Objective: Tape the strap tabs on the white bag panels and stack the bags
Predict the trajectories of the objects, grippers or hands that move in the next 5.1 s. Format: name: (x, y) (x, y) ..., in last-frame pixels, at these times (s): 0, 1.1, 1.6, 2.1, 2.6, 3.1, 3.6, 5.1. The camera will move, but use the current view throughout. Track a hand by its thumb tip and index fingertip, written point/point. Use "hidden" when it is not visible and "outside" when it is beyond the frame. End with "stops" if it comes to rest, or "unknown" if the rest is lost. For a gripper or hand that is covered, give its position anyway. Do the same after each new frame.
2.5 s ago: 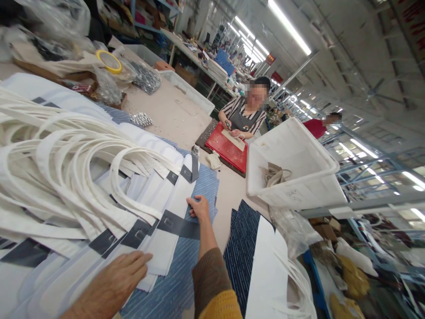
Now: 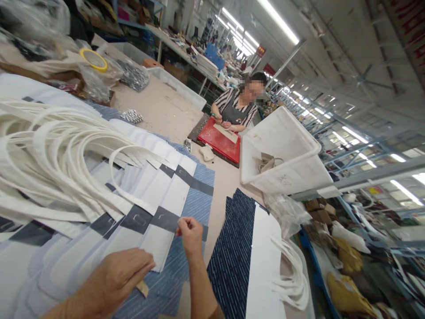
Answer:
tan tape strip: (142, 287) (142, 279) (145, 284) (148, 290) (144, 293) (130, 290) (127, 280) hidden
white and blue striped bag panel: (178, 222) (179, 222) (198, 225) (252, 262) (251, 256) (251, 256) (251, 256) hidden
white and blue striped bag panel: hidden hidden (160, 223) (160, 223) (160, 223) (160, 223) (160, 223) (251, 265)
left hand: (150, 259)/(147, 271) (136, 250)/(144, 257) unknown
right hand: (179, 220)/(177, 224) (155, 208)/(160, 201) (210, 203)/(205, 200) (297, 279)/(299, 282) (145, 303)/(138, 301) (160, 231)/(158, 235) (167, 194)/(169, 197) (288, 278)/(289, 285)

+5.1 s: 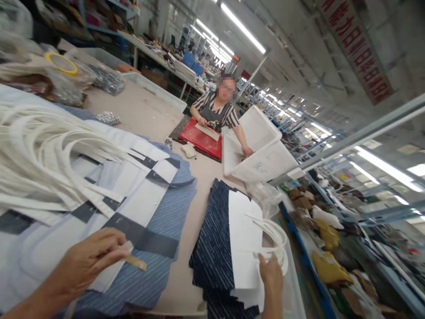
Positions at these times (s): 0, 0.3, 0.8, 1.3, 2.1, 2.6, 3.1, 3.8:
tan tape strip: hidden (136, 265) (118, 268) (101, 271) (109, 272) (122, 281) (137, 291) (113, 288)
white and blue striped bag panel: (146, 226) (146, 226) (146, 226) (146, 226) (140, 223) (178, 216) (230, 246) (217, 241)
right hand: (258, 240)/(260, 247) (181, 252)/(178, 242) (127, 255)/(120, 263) (154, 202)/(153, 205) (107, 216)/(118, 204) (185, 192)/(187, 191) (260, 239)/(257, 242) (126, 267)/(119, 274)

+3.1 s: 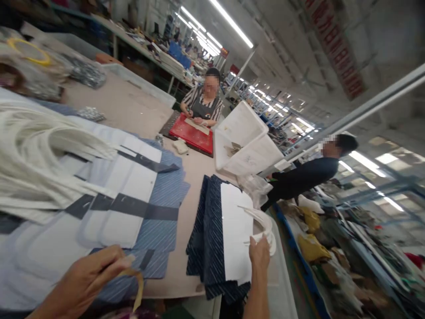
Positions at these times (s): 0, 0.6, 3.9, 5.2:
tan tape strip: (137, 276) (114, 276) (143, 258) (94, 235)
white and blue striped bag panel: (223, 232) (211, 227) hidden hidden
left hand: (125, 261)/(111, 279) (117, 257)/(117, 264) (130, 257)/(114, 263) (67, 226)/(81, 233)
right hand: (249, 224)/(247, 227) (125, 257)/(118, 264) (183, 237)/(180, 230) (140, 174)/(140, 179)

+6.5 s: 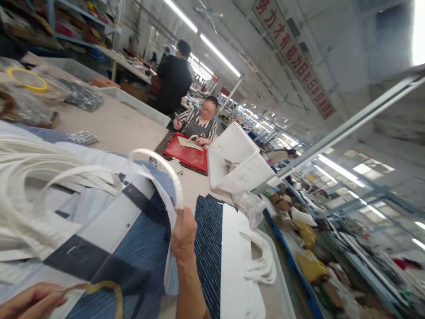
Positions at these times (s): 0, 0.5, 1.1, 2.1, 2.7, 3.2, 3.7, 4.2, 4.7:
tan tape strip: (114, 286) (138, 275) (114, 294) (107, 295) outside outside outside outside outside
white and blue striped bag panel: (167, 239) (224, 259) (219, 253) (219, 253) (219, 253) (219, 253) hidden hidden hidden
white and blue striped bag panel: (121, 241) (121, 241) (121, 241) (121, 241) (117, 251) (182, 238) (229, 264) (223, 260) (223, 260)
right hand: (180, 212)/(174, 210) (248, 263)/(249, 266) (115, 309)/outside (130, 227)/(133, 226) (54, 257)/(61, 242) (205, 216)/(198, 218) (247, 265)/(249, 262) (125, 318)/outside (132, 244)/(127, 251)

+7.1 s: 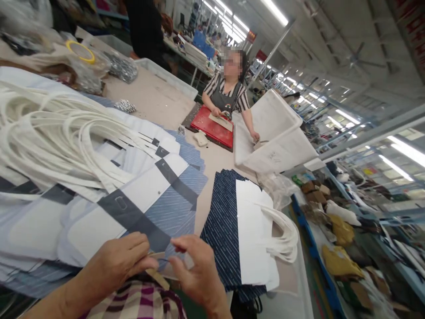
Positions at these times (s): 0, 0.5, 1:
tan tape strip: (157, 266) (125, 259) (108, 247)
left hand: (156, 260)/(140, 264) (130, 239)/(127, 250) (109, 218)/(114, 222)
right hand: (176, 254)/(171, 245) (143, 236)/(136, 240) (157, 190)/(158, 194)

